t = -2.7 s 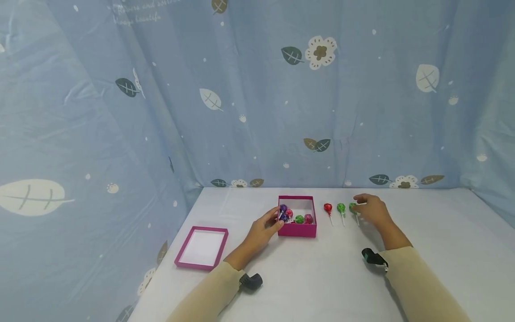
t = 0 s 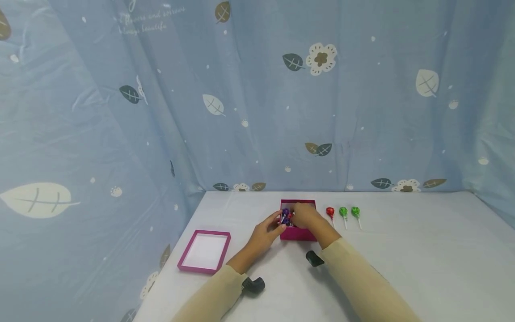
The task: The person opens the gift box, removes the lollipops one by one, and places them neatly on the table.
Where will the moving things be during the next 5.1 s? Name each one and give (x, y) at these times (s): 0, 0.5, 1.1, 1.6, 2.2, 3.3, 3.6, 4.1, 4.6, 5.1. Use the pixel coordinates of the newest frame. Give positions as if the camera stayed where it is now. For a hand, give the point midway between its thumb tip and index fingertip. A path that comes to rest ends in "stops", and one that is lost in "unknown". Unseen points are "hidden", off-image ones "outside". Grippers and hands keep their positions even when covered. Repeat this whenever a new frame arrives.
green lollipop: hidden hidden (293, 210) (296, 204) (302, 201) (324, 200) (334, 201) (346, 204) (355, 205) (364, 208)
right hand: (290, 218) (289, 216) (290, 211) (291, 205) (297, 201) (323, 200) (333, 201) (345, 203) (355, 204) (364, 207)

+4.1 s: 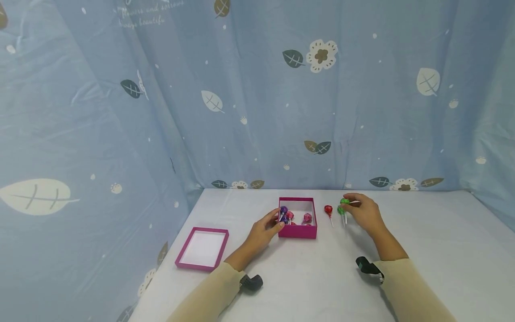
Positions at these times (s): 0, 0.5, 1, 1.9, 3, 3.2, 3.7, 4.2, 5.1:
green lollipop: (344, 202) (354, 203) (363, 207) (366, 210) stops
right hand: (344, 201) (353, 202) (362, 206) (367, 211) (367, 213) (367, 212) (368, 207) (353, 203) (318, 200)

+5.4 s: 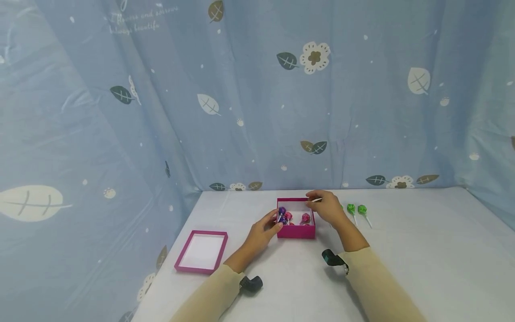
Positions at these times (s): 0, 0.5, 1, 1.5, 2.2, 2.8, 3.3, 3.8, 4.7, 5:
pink lollipop: (289, 216) (289, 216) hidden hidden hidden (287, 205) (292, 201) (302, 199) (322, 199) (333, 200)
right hand: (306, 200) (288, 204) (282, 207) (284, 211) (283, 212) (283, 208) (287, 202) (298, 199) (319, 199) (331, 200)

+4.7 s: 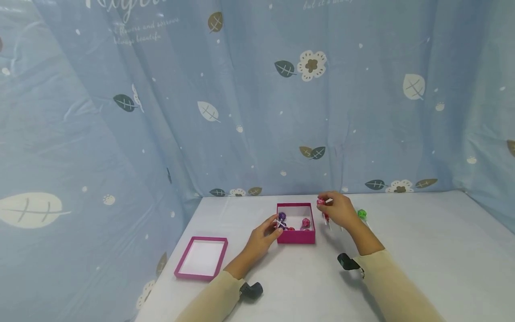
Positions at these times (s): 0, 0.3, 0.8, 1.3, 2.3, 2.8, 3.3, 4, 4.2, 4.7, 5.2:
pink lollipop: (321, 203) (332, 204) (349, 205) (359, 207) (376, 211) (376, 214) stops
right hand: (318, 203) (330, 204) (346, 206) (357, 208) (375, 214) (377, 216) (377, 217) (377, 216) (376, 214) (363, 211) (345, 210)

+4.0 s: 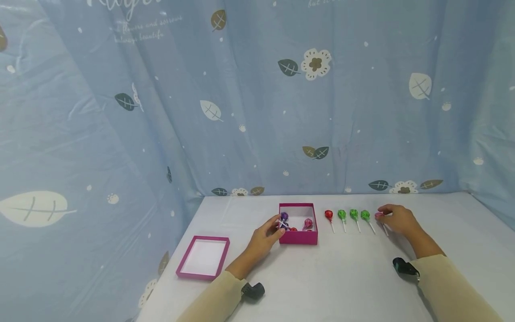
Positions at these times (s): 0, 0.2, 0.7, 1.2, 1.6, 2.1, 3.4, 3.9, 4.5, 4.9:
right hand: (380, 217) (380, 215) (367, 212) (348, 211) (334, 207) (310, 206) (282, 224) stops

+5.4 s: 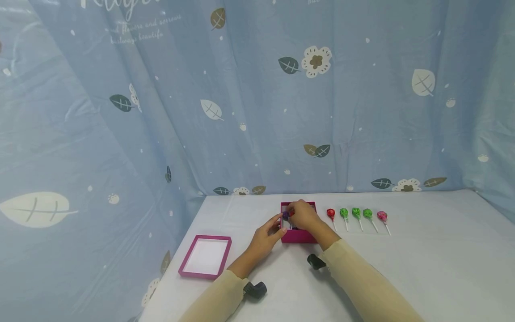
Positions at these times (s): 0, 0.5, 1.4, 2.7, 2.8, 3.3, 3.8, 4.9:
red lollipop: (292, 211) (294, 205) (308, 206) (336, 229) (337, 232) (339, 239) stops
right hand: (286, 217) (289, 208) (304, 208) (332, 233) (334, 235) (336, 244) stops

